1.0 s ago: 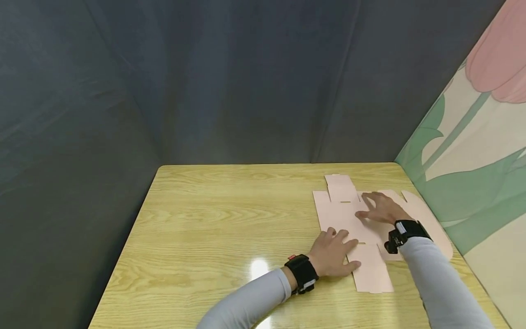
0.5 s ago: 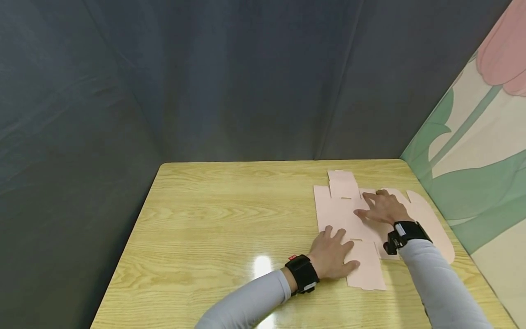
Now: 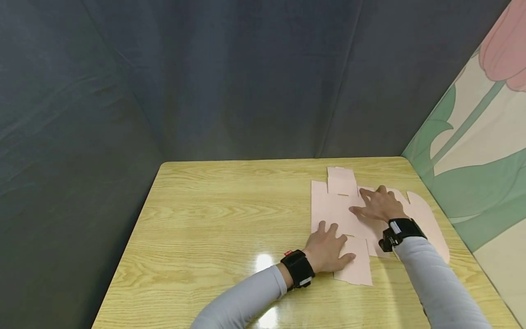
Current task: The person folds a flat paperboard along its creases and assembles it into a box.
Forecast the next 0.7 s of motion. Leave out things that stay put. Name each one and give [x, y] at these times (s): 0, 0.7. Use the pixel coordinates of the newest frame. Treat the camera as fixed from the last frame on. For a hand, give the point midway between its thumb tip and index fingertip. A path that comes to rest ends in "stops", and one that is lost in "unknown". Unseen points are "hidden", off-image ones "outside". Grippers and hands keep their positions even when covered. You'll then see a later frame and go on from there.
left hand: [355, 249] [343, 242]

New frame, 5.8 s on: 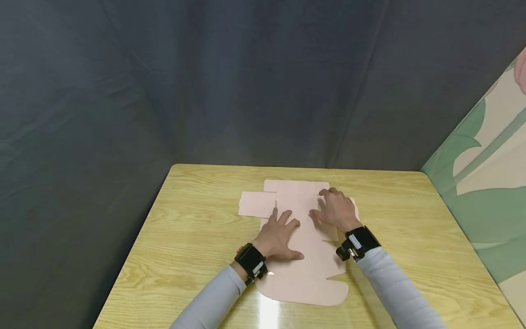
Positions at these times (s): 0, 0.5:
right hand: [322, 203] [314, 191]

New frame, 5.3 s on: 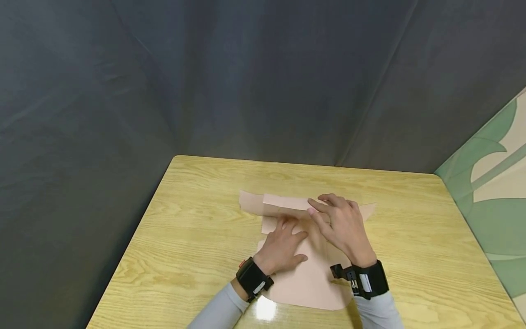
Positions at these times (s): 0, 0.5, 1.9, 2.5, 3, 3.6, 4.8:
left hand: [312, 246] [308, 238] [277, 204] [278, 208] [280, 209] [284, 209] [285, 210]

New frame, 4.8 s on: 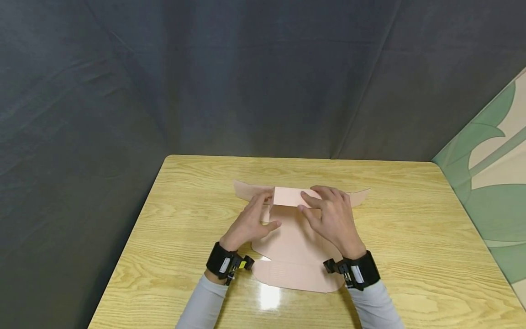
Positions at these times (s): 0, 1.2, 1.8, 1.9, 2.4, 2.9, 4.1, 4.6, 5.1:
left hand: [282, 207] [283, 206] [285, 206] [286, 206] [283, 209] [282, 209] [282, 209] [266, 192] [261, 195]
right hand: [307, 202] [306, 201] [301, 202] [299, 203] [289, 204] stops

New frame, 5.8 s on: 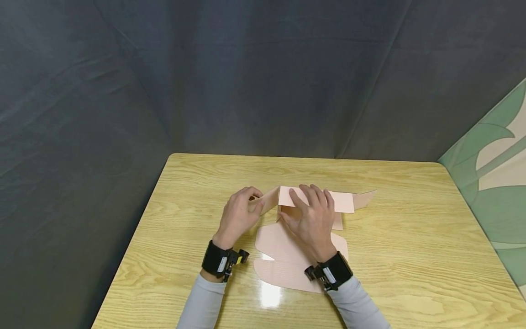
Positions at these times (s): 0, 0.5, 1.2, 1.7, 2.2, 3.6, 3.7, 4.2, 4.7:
left hand: [270, 200] [275, 204] [283, 207] [284, 207] [281, 210] [286, 213] [287, 214] [288, 212] [289, 209]
right hand: [291, 202] [292, 202] [291, 201] [296, 198] [298, 198] [304, 200] [304, 200] [305, 202] [301, 204]

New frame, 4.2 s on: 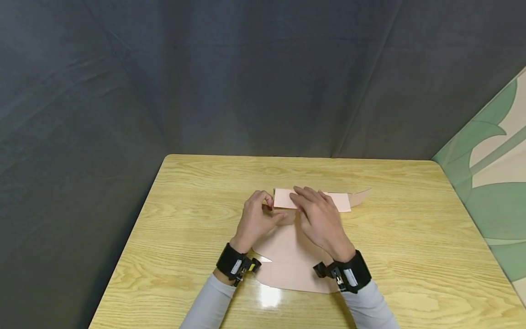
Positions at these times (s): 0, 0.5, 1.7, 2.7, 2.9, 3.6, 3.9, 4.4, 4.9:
left hand: [284, 211] [285, 209] [277, 207] [275, 207] [275, 207] [268, 198] [269, 196] [282, 196] [281, 197]
right hand: [301, 202] [297, 204] [296, 204] [296, 204] [297, 204] [318, 200] stops

